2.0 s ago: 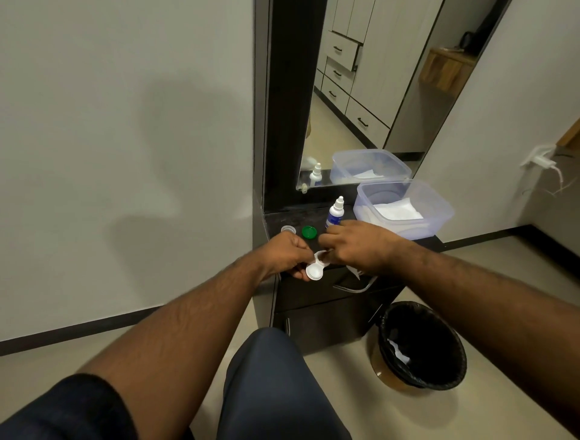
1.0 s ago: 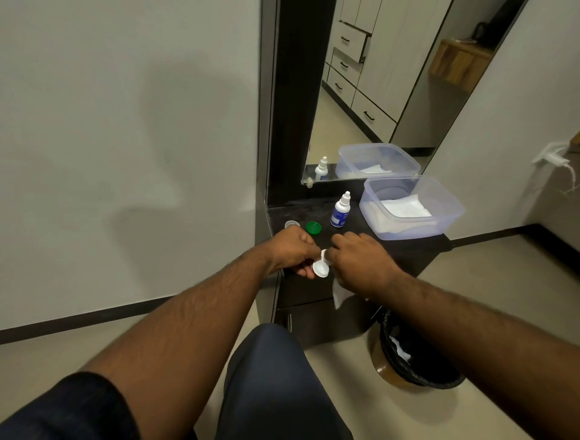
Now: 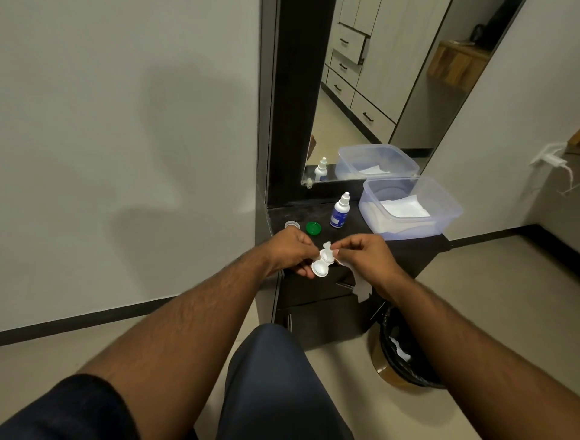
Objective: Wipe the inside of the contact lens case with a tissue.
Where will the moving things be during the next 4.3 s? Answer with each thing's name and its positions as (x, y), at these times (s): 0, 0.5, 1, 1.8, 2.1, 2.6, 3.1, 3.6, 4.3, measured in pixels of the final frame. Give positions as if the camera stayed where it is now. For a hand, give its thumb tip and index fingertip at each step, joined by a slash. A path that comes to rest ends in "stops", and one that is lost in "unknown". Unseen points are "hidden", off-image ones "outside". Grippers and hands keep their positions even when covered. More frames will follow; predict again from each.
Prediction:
strip of white tissue: (357, 279) (381, 238) (340, 283) (330, 259) (334, 249) (371, 288) (340, 265) (347, 267) (356, 270)
right hand: (334, 253)/(329, 248) (340, 268)/(319, 252) (328, 253)/(323, 251) (323, 256)/(318, 248) (325, 254)/(334, 255) (335, 266)/(337, 260) (325, 262)/(323, 250) (319, 262)/(318, 257) (345, 247)/(343, 245)

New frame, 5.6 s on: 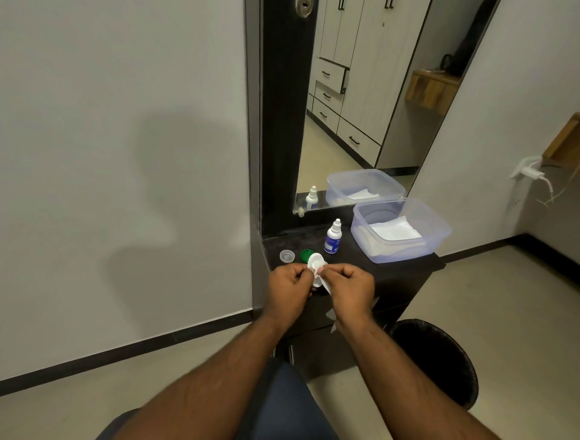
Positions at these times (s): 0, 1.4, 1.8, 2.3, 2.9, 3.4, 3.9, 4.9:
white contact lens case: (316, 269) (320, 284) (321, 281) (320, 277) (319, 277) (323, 284) (323, 278) (324, 289)
strip of white tissue: (328, 290) (324, 273) (341, 315) (321, 274) (330, 318) (339, 275) (334, 256) (326, 273)
left hand: (311, 269)/(320, 278) (313, 278)/(315, 291) (312, 275)/(318, 275) (315, 275)/(321, 276) (315, 279)/(320, 278) (316, 278)/(321, 280) (315, 273)/(318, 278) (317, 282)/(322, 288)
right hand: (322, 269)/(322, 266) (325, 265)/(306, 255) (329, 272)/(326, 272) (319, 275)/(318, 268) (318, 265)/(317, 270) (330, 251)/(330, 250) (329, 257)/(328, 246) (328, 276)/(325, 266)

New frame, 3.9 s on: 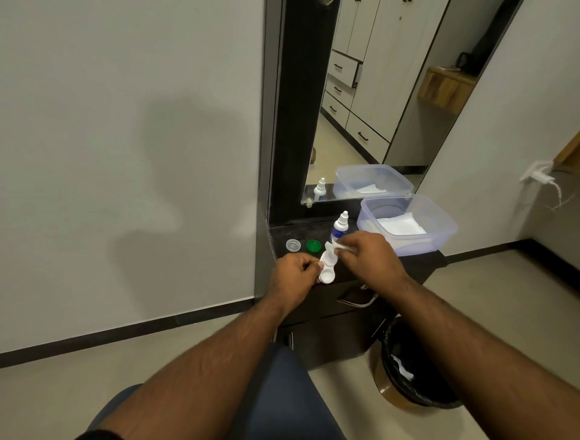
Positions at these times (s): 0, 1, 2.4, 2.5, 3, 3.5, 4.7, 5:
strip of white tissue: (341, 247) (331, 263) (361, 282) (365, 285) (348, 294) (341, 266) (345, 280) (345, 279)
right hand: (336, 248)/(335, 237) (333, 266)/(331, 256) (349, 255)/(345, 257) (352, 255)/(352, 256) (335, 265)/(335, 262) (324, 253)/(323, 247) (340, 255)/(337, 251) (344, 255)/(341, 252)

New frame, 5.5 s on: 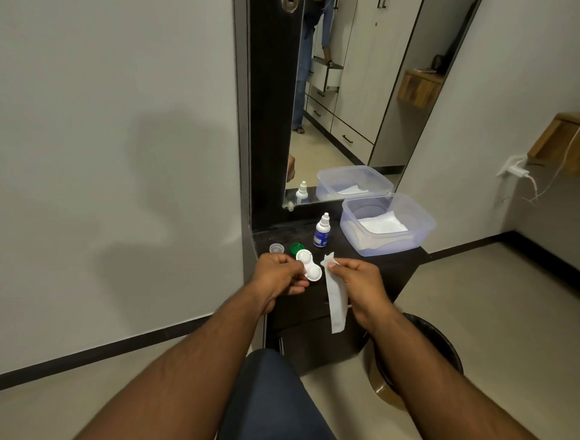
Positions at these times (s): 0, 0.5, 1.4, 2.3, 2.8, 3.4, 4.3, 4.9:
strip of white tissue: (336, 293) (327, 297) (308, 271) (336, 302) (325, 312) (331, 305) (321, 315) (319, 313)
right hand: (329, 264)/(329, 258) (320, 270)/(319, 263) (305, 293)/(307, 287) (335, 274)/(331, 267) (321, 283)/(318, 275) (330, 278)/(328, 271) (310, 287)/(307, 280) (312, 282)/(308, 277)

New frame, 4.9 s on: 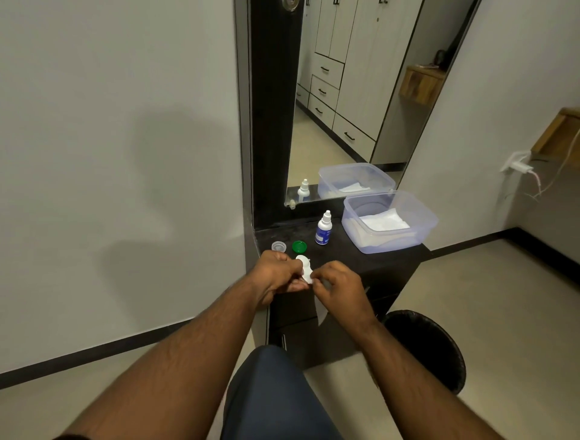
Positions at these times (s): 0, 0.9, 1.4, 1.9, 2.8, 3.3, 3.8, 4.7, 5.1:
white contact lens case: (305, 269) (303, 293) (306, 283) (309, 284) stops
strip of white tissue: (321, 310) (326, 318) (304, 296) (315, 330) (323, 295) (328, 313) (316, 314) (333, 292) (321, 309)
left hand: (302, 272)/(303, 271) (307, 279)/(308, 283) stops
right hand: (314, 279)/(310, 274) (304, 287)/(301, 283) (303, 300)/(303, 302) (305, 290)/(304, 287) (322, 287)/(315, 280) (333, 290)/(325, 286) (321, 298)/(316, 293) (340, 284)/(335, 277) (319, 298)/(315, 291)

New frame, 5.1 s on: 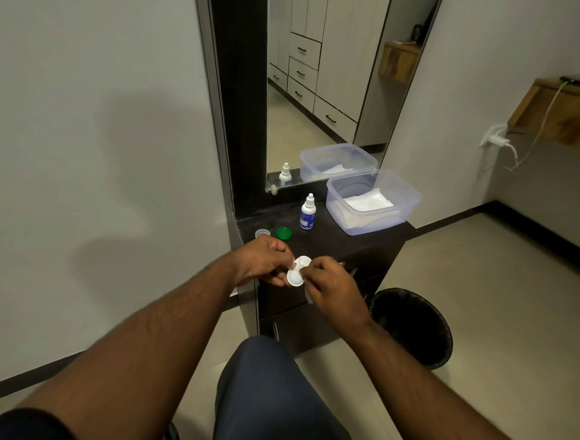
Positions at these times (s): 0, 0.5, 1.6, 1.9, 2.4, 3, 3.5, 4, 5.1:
strip of white tissue: (309, 294) (337, 275) (312, 295) (321, 301) (317, 299) (320, 285) (330, 282) (325, 277) (316, 287)
right hand: (306, 283)/(301, 276) (334, 261)/(329, 255) (297, 262)/(292, 257) (307, 266)/(305, 265) (298, 263)/(294, 259) (325, 262)/(318, 256) (327, 257)/(322, 252) (304, 257)/(296, 253) (312, 265)/(309, 263)

